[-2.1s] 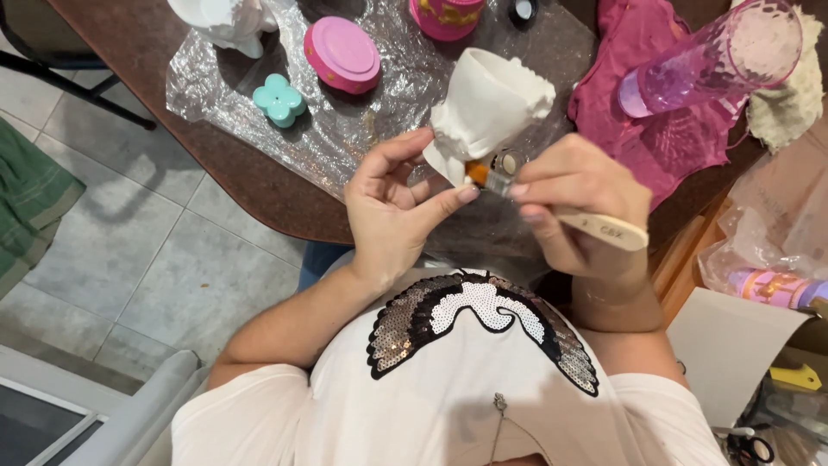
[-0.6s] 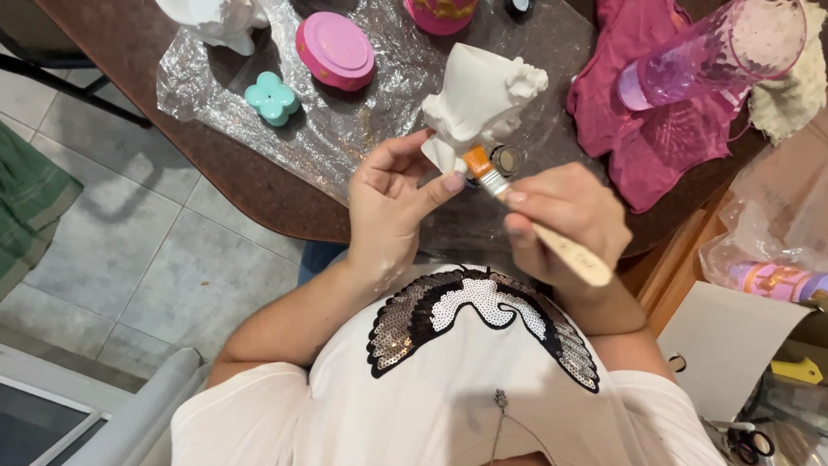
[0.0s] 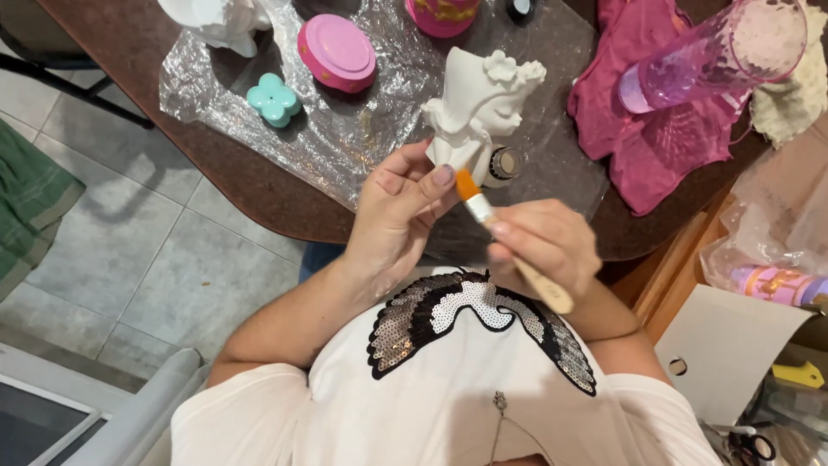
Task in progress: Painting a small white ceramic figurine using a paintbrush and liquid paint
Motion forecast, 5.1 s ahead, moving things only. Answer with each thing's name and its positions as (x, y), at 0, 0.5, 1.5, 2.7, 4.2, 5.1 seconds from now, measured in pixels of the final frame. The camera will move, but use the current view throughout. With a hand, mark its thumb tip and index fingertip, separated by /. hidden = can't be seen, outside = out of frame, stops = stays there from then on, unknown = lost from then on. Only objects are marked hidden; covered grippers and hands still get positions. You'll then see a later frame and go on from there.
white ceramic girl-head figurine pot: (476, 110) (477, 108) (483, 113) (492, 137) (486, 143) (489, 135)
flat wooden paintbrush with orange bristles: (512, 242) (500, 251) (537, 205) (625, 196) (615, 211) (581, 228)
left hand: (449, 170)/(445, 147) (441, 163)/(449, 149) (440, 161)/(459, 145) (436, 184)/(469, 159) (426, 184)/(462, 172) (434, 179)/(476, 159)
right hand: (487, 244)/(492, 231) (478, 243)/(480, 236) (512, 213)/(518, 198) (617, 197)/(605, 180) (608, 219)/(597, 198) (574, 222)/(561, 211)

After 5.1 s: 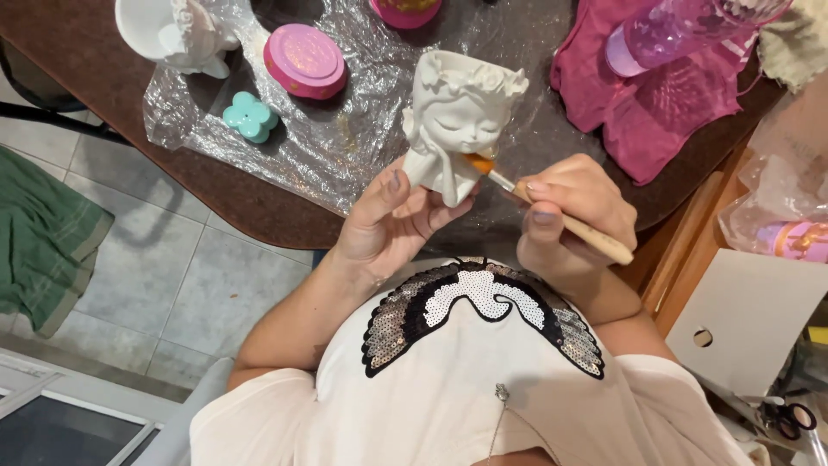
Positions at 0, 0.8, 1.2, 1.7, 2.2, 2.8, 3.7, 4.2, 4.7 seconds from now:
white ceramic girl-head figurine pot: (455, 122) (440, 110) (443, 109) (448, 112) (450, 115) (406, 104) (414, 133) (415, 137) (423, 140)
flat wooden paintbrush with orange bristles: (549, 210) (539, 223) (561, 222) (552, 226) (625, 196) (681, 136) (600, 153) (561, 135) (573, 130)
left hand: (401, 175)/(449, 147) (413, 187)/(402, 146) (423, 192)/(396, 146) (429, 200)/(393, 151) (426, 202)/(389, 145) (372, 159)/(368, 129) (389, 184)/(375, 180) (388, 188)/(364, 191) (397, 188)/(371, 201)
right hand: (538, 204)/(530, 193) (518, 213)/(519, 211) (550, 223)/(548, 211) (540, 218)/(535, 208) (634, 195)/(628, 181) (679, 127)/(693, 123) (581, 158)/(571, 152) (529, 138)/(528, 136) (551, 131)/(540, 130)

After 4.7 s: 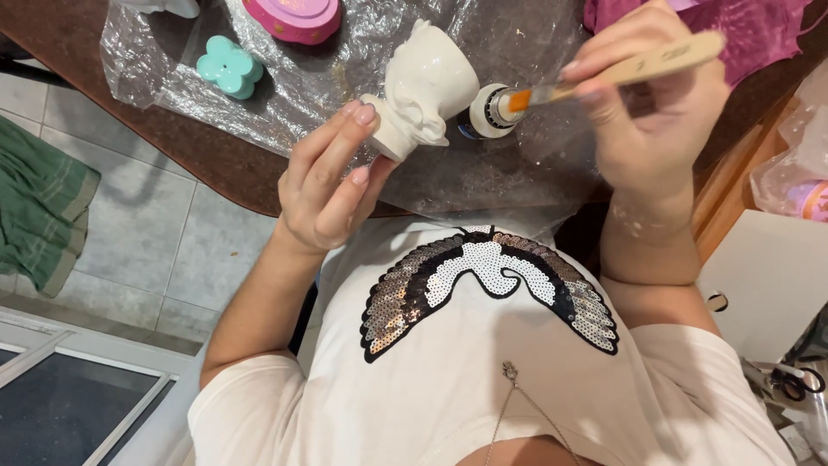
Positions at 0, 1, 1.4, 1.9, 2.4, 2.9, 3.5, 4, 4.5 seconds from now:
white ceramic girl-head figurine pot: (422, 89) (448, 89) (449, 91) (450, 85) stops
flat wooden paintbrush with orange bristles: (611, 75) (510, 195) (514, 215) (508, 227) (511, 226) (511, 224) (502, 230) (487, 228) (530, 234)
left hand: (393, 148)/(359, 168) (404, 156)/(373, 188) (413, 155)/(364, 194) (416, 165)/(350, 185) (421, 157)/(362, 194) (432, 162)/(353, 191) (430, 168)/(335, 174) (421, 175)/(328, 167) (432, 164)/(332, 159)
right hand: (583, 76)/(567, 74) (495, 207)/(503, 192) (498, 225)/(502, 212) (496, 240)/(505, 228) (500, 232)/(511, 219) (501, 238)/(511, 219) (489, 240)/(500, 233) (470, 234)/(479, 227) (514, 261)/(533, 233)

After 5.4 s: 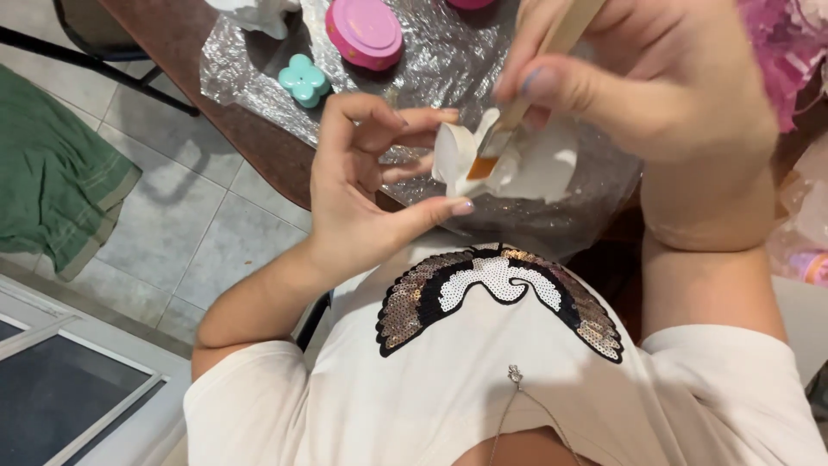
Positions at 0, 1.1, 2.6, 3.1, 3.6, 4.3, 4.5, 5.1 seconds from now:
white ceramic girl-head figurine pot: (511, 160) (488, 164) (492, 158) (519, 220) (437, 50) (462, 84) (455, 82) (456, 67)
flat wooden paintbrush with orange bristles: (541, 71) (517, 83) hidden hidden hidden (622, 203) (597, 235) (603, 220)
left hand: (469, 207)/(396, 131) (449, 210)/(369, 135) (388, 259)/(390, 281) (406, 244)/(395, 310) (422, 134)/(427, 65) (445, 177)/(450, 84) (441, 178)/(445, 88) (452, 166)/(462, 56)
right hand: (514, 68)/(510, 82) (475, 90)/(476, 104) unknown

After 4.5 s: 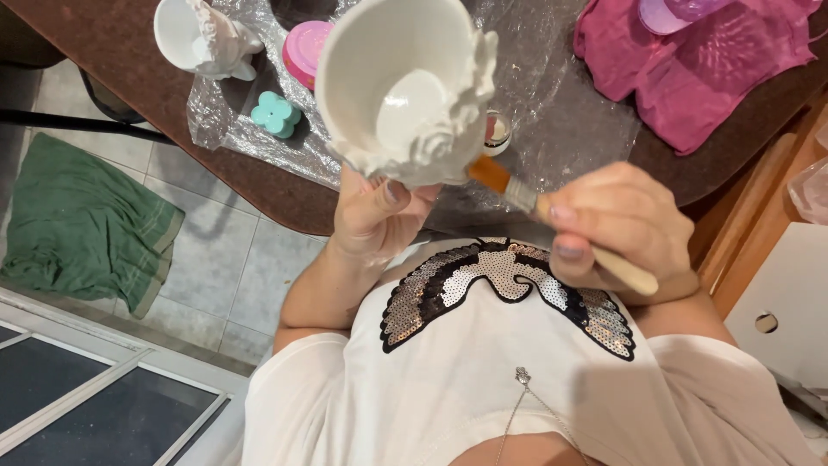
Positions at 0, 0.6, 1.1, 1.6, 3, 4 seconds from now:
white ceramic girl-head figurine pot: (405, 91) (397, 78) (404, 72) (434, 75) (418, 80) (411, 14)
flat wooden paintbrush with orange bristles: (561, 225) (564, 209) (571, 229) (547, 217) (564, 194) (479, 171)
left hand: (405, 188)/(402, 97) (395, 180)/(415, 61) (390, 176)/(430, 65) (398, 173)/(398, 63) (391, 167)/(424, 80) (409, 142)/(353, 103)
right hand: (568, 231)/(560, 215) (566, 237)/(566, 209) (569, 233)/(562, 221) (548, 235)/(532, 204) (555, 195)/(536, 164) (463, 193)/(467, 163)

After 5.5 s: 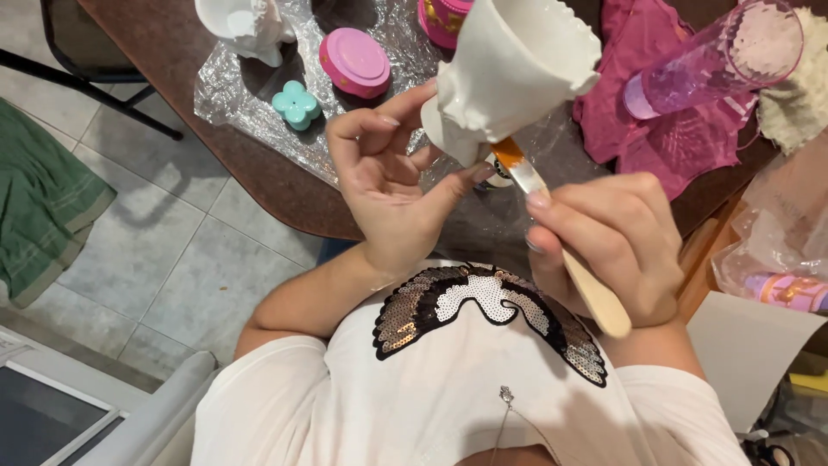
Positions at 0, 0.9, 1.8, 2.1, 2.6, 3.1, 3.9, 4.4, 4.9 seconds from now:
white ceramic girl-head figurine pot: (505, 75) (508, 80) (523, 100) (522, 96) (555, 95) (561, 93) (552, 78) (547, 77) (538, 79)
flat wooden paintbrush with orange bristles: (560, 238) (571, 237) (527, 259) (553, 273) (574, 273) (541, 235) (539, 219) (552, 203) (609, 189)
left hand: (481, 174)/(389, 133) (476, 176)/(397, 127) (475, 175)/(412, 177) (481, 169)/(412, 182) (468, 166)/(439, 196) (482, 164)/(445, 191) (493, 145)/(452, 179) (491, 140)/(452, 176) (480, 141)/(444, 182)
right hand: (542, 233)/(541, 203) (554, 249)/(550, 215) (513, 279)/(514, 242) (535, 278)/(535, 240) (550, 270)/(550, 232) (525, 250)/(527, 213) (521, 226)/(522, 189) (539, 216)/(533, 184) (594, 198)/(579, 155)

